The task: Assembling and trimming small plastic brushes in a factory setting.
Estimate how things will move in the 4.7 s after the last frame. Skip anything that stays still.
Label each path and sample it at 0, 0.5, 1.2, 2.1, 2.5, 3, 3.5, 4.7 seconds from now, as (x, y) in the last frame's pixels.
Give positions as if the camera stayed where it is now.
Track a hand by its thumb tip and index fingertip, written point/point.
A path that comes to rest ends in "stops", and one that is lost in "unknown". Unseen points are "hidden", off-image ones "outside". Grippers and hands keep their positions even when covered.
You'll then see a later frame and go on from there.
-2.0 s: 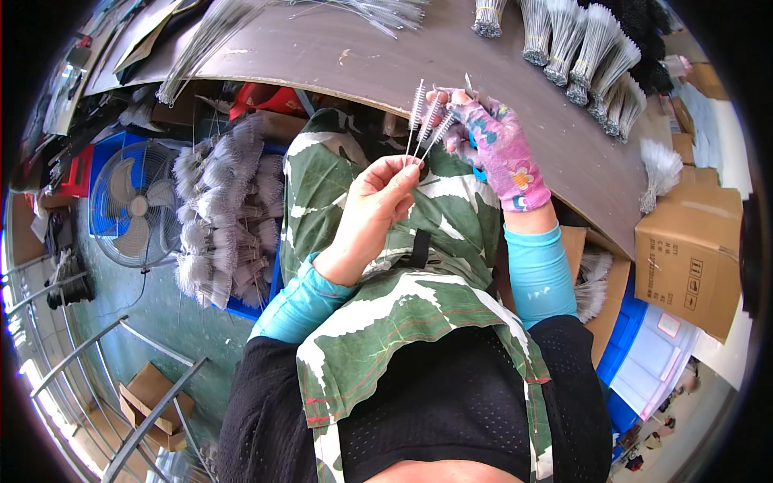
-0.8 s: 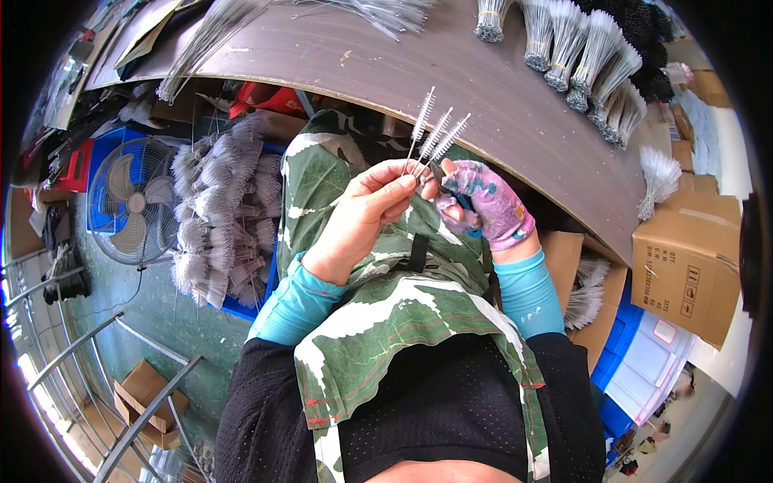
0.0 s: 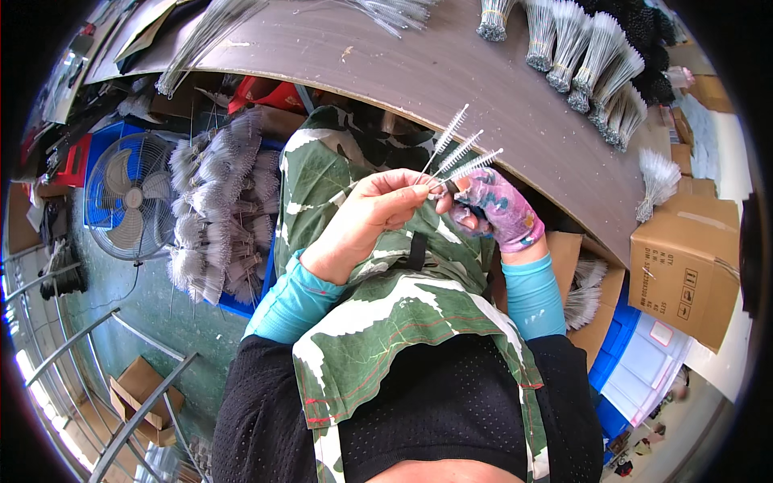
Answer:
three thin white wire brushes: (444, 167) (436, 155) (435, 155) (438, 156) (436, 156) (432, 155) (430, 154) (445, 166)
blue-handled scissors: (465, 202) (460, 203) (457, 205) (456, 198) (453, 195) (448, 191) (450, 201) (454, 208)
left hand: (424, 190)/(437, 191) (422, 184)/(432, 173) (419, 182)/(428, 171) (422, 183)/(429, 170) (423, 185)/(430, 173) (419, 180)/(424, 169) (412, 177)/(421, 166) (423, 186)/(431, 175)
right hand: (463, 176)/(440, 206) (460, 167)/(434, 206) (458, 169)/(432, 203) (454, 176)/(451, 170) (444, 175)/(456, 162) (458, 166)/(446, 174) (447, 164)/(428, 196) (456, 169)/(432, 205)

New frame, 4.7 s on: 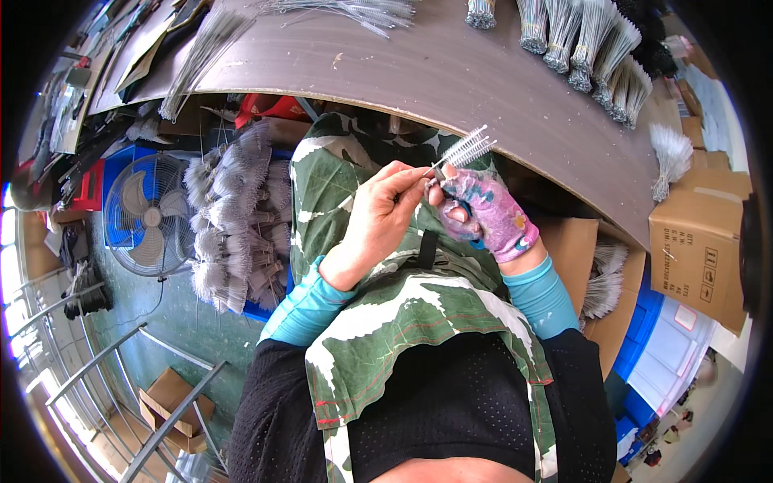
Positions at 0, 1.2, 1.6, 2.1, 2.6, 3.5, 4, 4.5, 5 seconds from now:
three thin white wire brushes: (444, 162) (438, 155) (430, 155) (421, 139) (425, 151) (417, 146) (421, 147) (421, 149) (429, 143)
blue-handled scissors: (457, 203) (453, 206) (455, 204) (466, 198) (473, 123) (464, 181) (462, 186) (460, 186) (475, 179)
left hand: (424, 184)/(431, 172) (416, 183)/(425, 166) (413, 177)/(420, 163) (410, 170)/(420, 157) (423, 181)/(436, 166) (411, 171)/(420, 165) (413, 173)/(422, 169) (414, 176)/(424, 172) (421, 171)/(434, 160)
right hand: (454, 164)/(434, 203) (454, 163)/(430, 195) (455, 163)/(432, 194) (470, 156)/(444, 183) (445, 102)/(434, 102) (461, 148)/(442, 184) (452, 156)/(439, 193) (449, 152)/(437, 191) (466, 148)/(449, 177)

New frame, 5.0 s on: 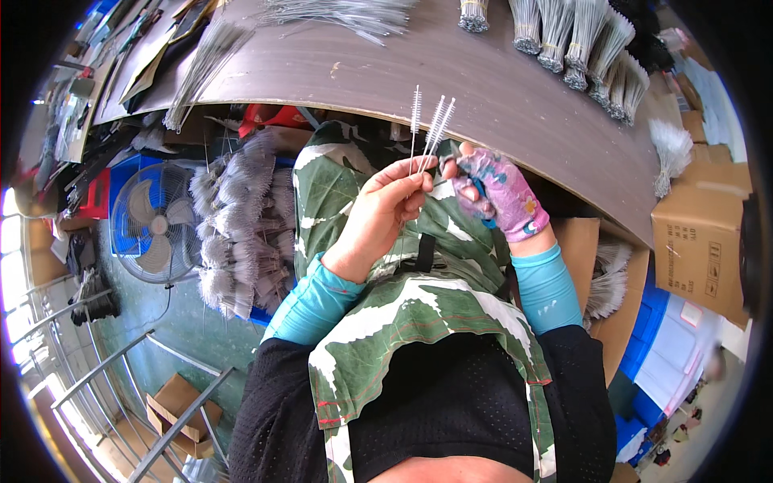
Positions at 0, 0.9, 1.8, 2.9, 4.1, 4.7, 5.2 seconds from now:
three thin white wire brushes: (425, 147) (453, 150) (454, 150) (455, 155) (457, 143) (491, 154) (509, 132)
blue-handled scissors: (472, 181) (503, 182) (481, 193) (480, 196) (501, 171) (519, 159) (523, 177)
left hand: (418, 175)/(431, 164) (444, 179)/(461, 165) (443, 180)/(450, 163) (443, 187)/(448, 167) (447, 169)/(457, 161) (448, 182)/(475, 179) (454, 194)/(465, 182)
right hand: (462, 151)/(447, 180) (512, 143)/(475, 161) (473, 154)/(458, 190) (475, 159)/(456, 190) (493, 137)/(471, 139) (506, 118)/(488, 123) (512, 140)/(495, 130)

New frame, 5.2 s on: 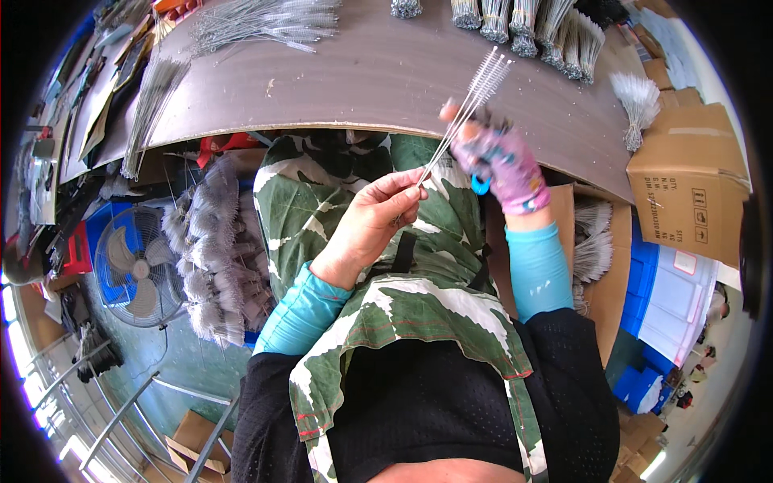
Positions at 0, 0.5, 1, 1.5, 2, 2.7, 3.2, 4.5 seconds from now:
three thin white wire brushes: (461, 117) (561, 177) (613, 278) (586, 267) (609, 275) (581, 261) hidden hidden
blue-handled scissors: (482, 163) (563, 256) (587, 292) (564, 284) (578, 285) (558, 280) hidden (578, 314)
thick bundle of white brushes: (592, 256) (592, 256) (592, 256) (592, 256) (592, 256) (592, 256) (589, 255) (610, 288)
left hand: (414, 192)/(424, 176) (415, 176)/(418, 177) (428, 163)/(416, 190) (425, 169)/(415, 194) (408, 176)/(397, 200) (418, 182)/(408, 204) (400, 178)/(391, 200) (409, 174)/(399, 195)
right hand: (464, 126)/(446, 118) (526, 195)/(515, 185) (600, 270)/(598, 270) (574, 260)/(575, 260) (596, 265)/(596, 268) (565, 257)/(563, 257) (574, 253)/(573, 282) (611, 299)/(600, 286)

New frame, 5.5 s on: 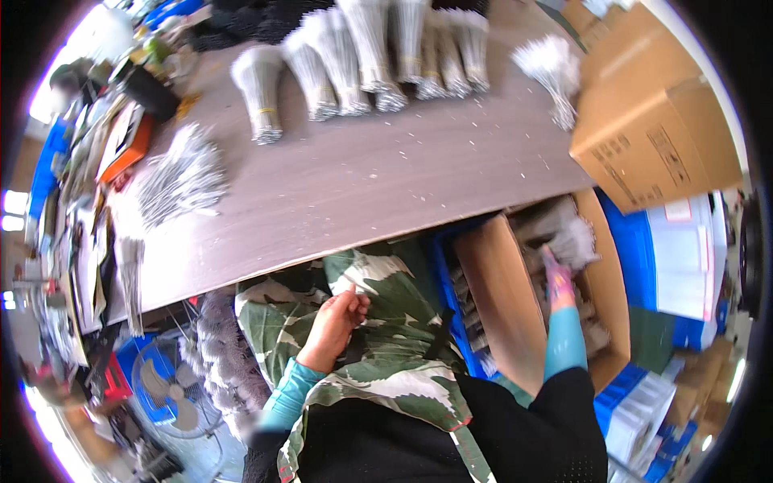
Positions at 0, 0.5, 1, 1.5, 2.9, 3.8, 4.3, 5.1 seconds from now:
blue-handled scissors: hidden hidden hidden hidden (316, 280) (202, 221) (153, 192) (276, 189)
banded bundle of white brushes: (260, 92) (260, 92) (266, 91) (310, 218) (285, 278) (296, 266) (310, 271) (304, 268)
left hand: (349, 287)/(350, 308) (341, 290)/(357, 301) (305, 314)/(315, 314) (307, 286)/(310, 265) (319, 307)/(302, 277) (327, 296)/(305, 268) (339, 301)/(314, 267) (334, 303)/(312, 266)
right hand: (543, 246)/(551, 251) (437, 166)/(434, 164) (265, 117)/(300, 100) (342, 277)/(361, 241) (298, 281)/(283, 245) (278, 239)/(281, 228) (130, 173)/(131, 175) (263, 212)/(263, 196)

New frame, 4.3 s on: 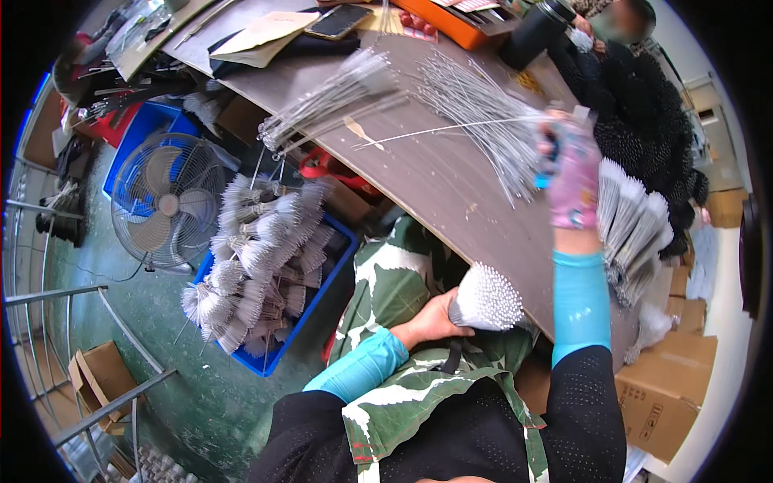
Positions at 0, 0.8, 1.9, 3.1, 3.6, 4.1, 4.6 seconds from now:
blue-handled scissors: (550, 157) (570, 266) (520, 331) (538, 310) (550, 308) (527, 313) (533, 316)
left hand: (473, 334)/(476, 294) (472, 333)/(475, 291) (486, 321)/(495, 298) (486, 333)/(486, 305) (485, 334)/(483, 301) stops
right hand: (558, 120)/(557, 123) (549, 262)/(547, 246) (496, 329)/(508, 312) (524, 311)/(525, 302) (541, 314)/(535, 303) (522, 320)/(523, 305) (524, 321)/(525, 311)

